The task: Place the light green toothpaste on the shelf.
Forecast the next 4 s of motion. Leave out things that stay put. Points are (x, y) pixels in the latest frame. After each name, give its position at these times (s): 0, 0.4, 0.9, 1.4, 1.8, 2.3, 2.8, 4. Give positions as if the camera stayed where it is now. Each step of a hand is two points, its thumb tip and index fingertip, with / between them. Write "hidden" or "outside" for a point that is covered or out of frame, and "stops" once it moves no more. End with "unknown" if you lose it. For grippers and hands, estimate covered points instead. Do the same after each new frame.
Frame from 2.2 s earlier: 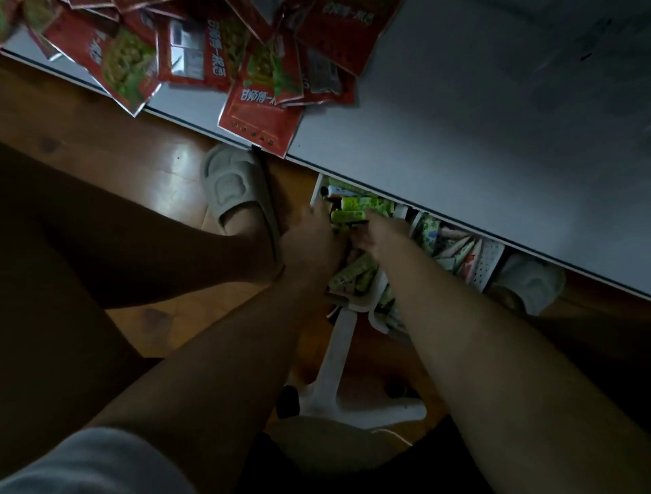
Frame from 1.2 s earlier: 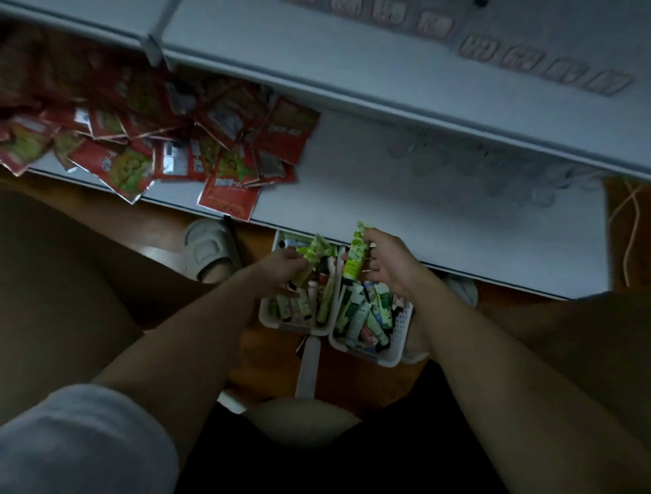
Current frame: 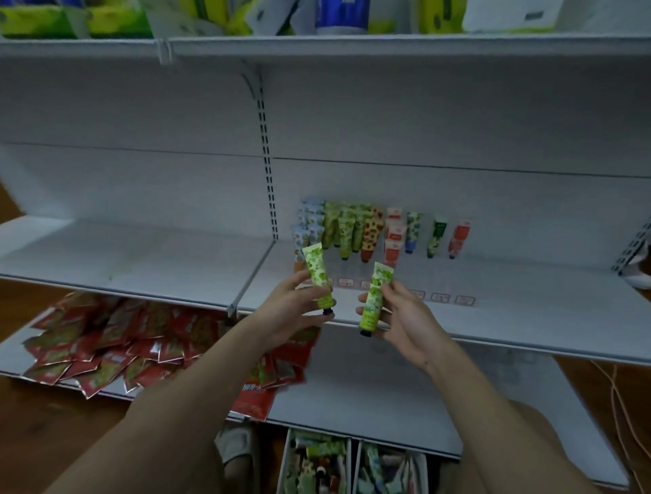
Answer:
light green leaf-patterned tube: (318, 277) (325, 264) (339, 239) (341, 240) (346, 240) (346, 239) stops
light green leaf-patterned tube: (374, 298) (365, 281) (368, 279) (365, 279) (364, 283) (365, 283) (366, 281) (338, 249)
left hand: (329, 289)/(332, 276) (338, 277)/(332, 264) (342, 250)/(338, 240) (348, 251)/(340, 242) (349, 253)/(342, 243) (347, 254)/(340, 246) (346, 255)/(335, 244) (348, 266)/(334, 259)
right hand: (381, 284)/(368, 282) (369, 269)/(362, 268) (373, 269)/(364, 268) (371, 267)/(363, 266) (369, 270)/(361, 271) (368, 272)/(361, 271) (370, 272)/(363, 268) (367, 291)/(360, 273)

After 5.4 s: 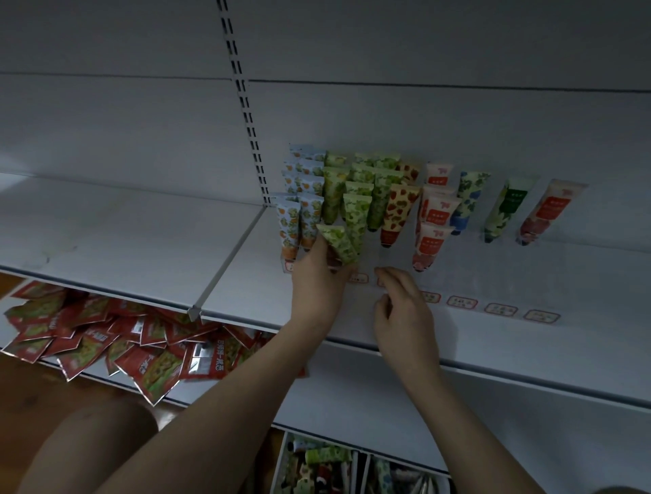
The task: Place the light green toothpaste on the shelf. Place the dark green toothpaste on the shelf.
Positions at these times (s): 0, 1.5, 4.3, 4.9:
light green leaf-patterned tube: (339, 244) (347, 236) hidden (359, 242)
left hand: (353, 262)/(339, 242) (339, 262)/(340, 250) unknown
right hand: (390, 299)/(378, 270) (359, 255)/(358, 246) unknown

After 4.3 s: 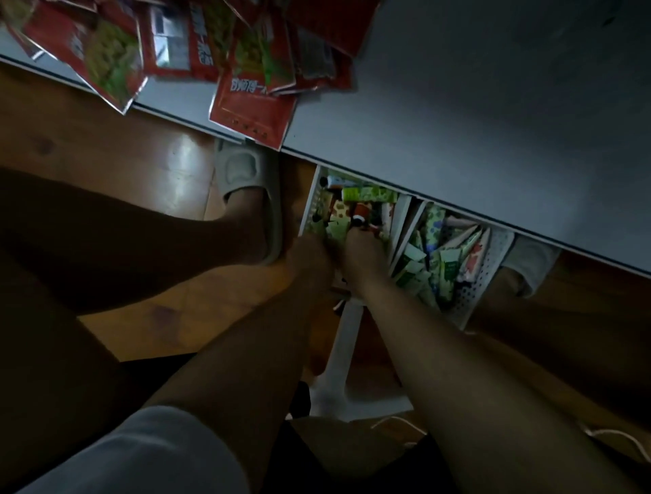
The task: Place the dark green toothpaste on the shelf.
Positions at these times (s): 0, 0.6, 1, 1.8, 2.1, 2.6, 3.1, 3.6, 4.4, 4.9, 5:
yellow-green patterned tube: hidden (336, 220) (334, 169) hidden hidden hidden hidden hidden hidden hidden hidden
yellow-green patterned tube: hidden (385, 237) (445, 214) hidden hidden hidden hidden hidden hidden hidden hidden

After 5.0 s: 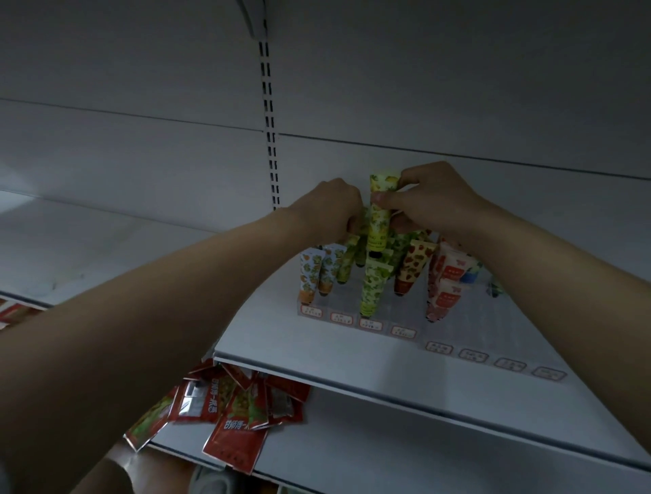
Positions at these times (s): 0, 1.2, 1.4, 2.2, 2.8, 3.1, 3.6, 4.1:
yellow-green patterned tube: (380, 214) (364, 213) (349, 236) (339, 264) (334, 272) (337, 270) (338, 271) (341, 275)
left hand: (342, 226)/(352, 227) (325, 231)/(332, 226) (324, 244)/(326, 231) (327, 248)/(330, 235) (318, 243)/(324, 237) (318, 245)/(323, 239) (321, 245)/(326, 231) (344, 256)/(346, 250)
right hand: (369, 192)/(385, 199) (375, 189)/(378, 186) (357, 211)/(358, 212) (347, 243)/(345, 243) (349, 248)/(344, 254) (354, 247)/(348, 252) (345, 250)/(347, 246) (348, 238)/(345, 236)

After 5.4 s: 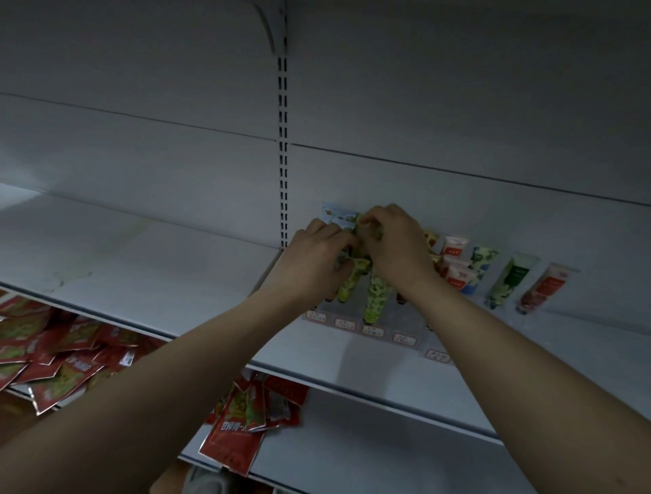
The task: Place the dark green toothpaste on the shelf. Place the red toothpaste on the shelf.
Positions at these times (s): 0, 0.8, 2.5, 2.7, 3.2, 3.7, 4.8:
red and pink tube: hidden hidden outside outside outside (372, 401) (443, 317)
red and pink tube: hidden hidden outside outside outside (440, 463) (492, 295)
left hand: (345, 261)/(349, 251) (327, 333)/(326, 333) outside outside outside/(310, 491) (381, 401)/(373, 387) (453, 335)/(447, 313)
right hand: (364, 227)/(360, 223) (369, 316)/(376, 348) outside outside outside (446, 473)/(439, 457) (489, 295)/(487, 289)

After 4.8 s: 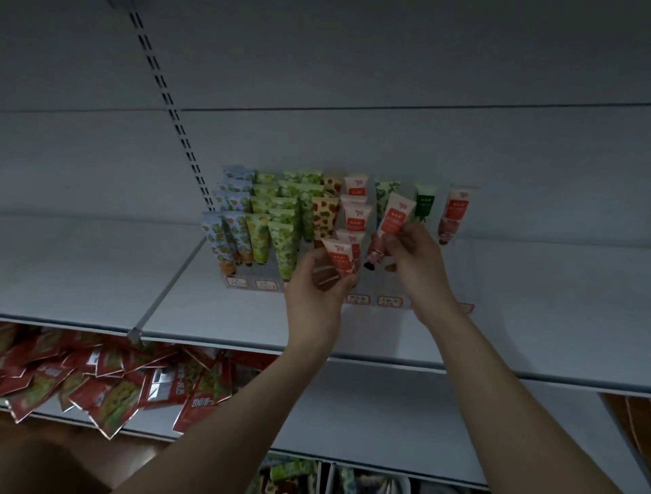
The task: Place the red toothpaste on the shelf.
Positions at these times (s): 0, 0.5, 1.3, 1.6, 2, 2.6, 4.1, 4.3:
red and pink tube: (390, 229) (399, 241) (395, 242) (402, 226) (385, 210) (366, 197) (370, 218) (371, 218)
left hand: (355, 275)/(341, 254) (356, 277)/(343, 254) (351, 278)/(338, 252) (354, 276)/(341, 253) (357, 282)/(343, 261) stops
right hand: (387, 229)/(383, 224) (397, 244)/(390, 237) (395, 245)/(389, 241) (392, 233)/(400, 223) (385, 219)/(386, 207) (380, 211)/(368, 191) (376, 206)/(375, 185) (376, 203)/(379, 183)

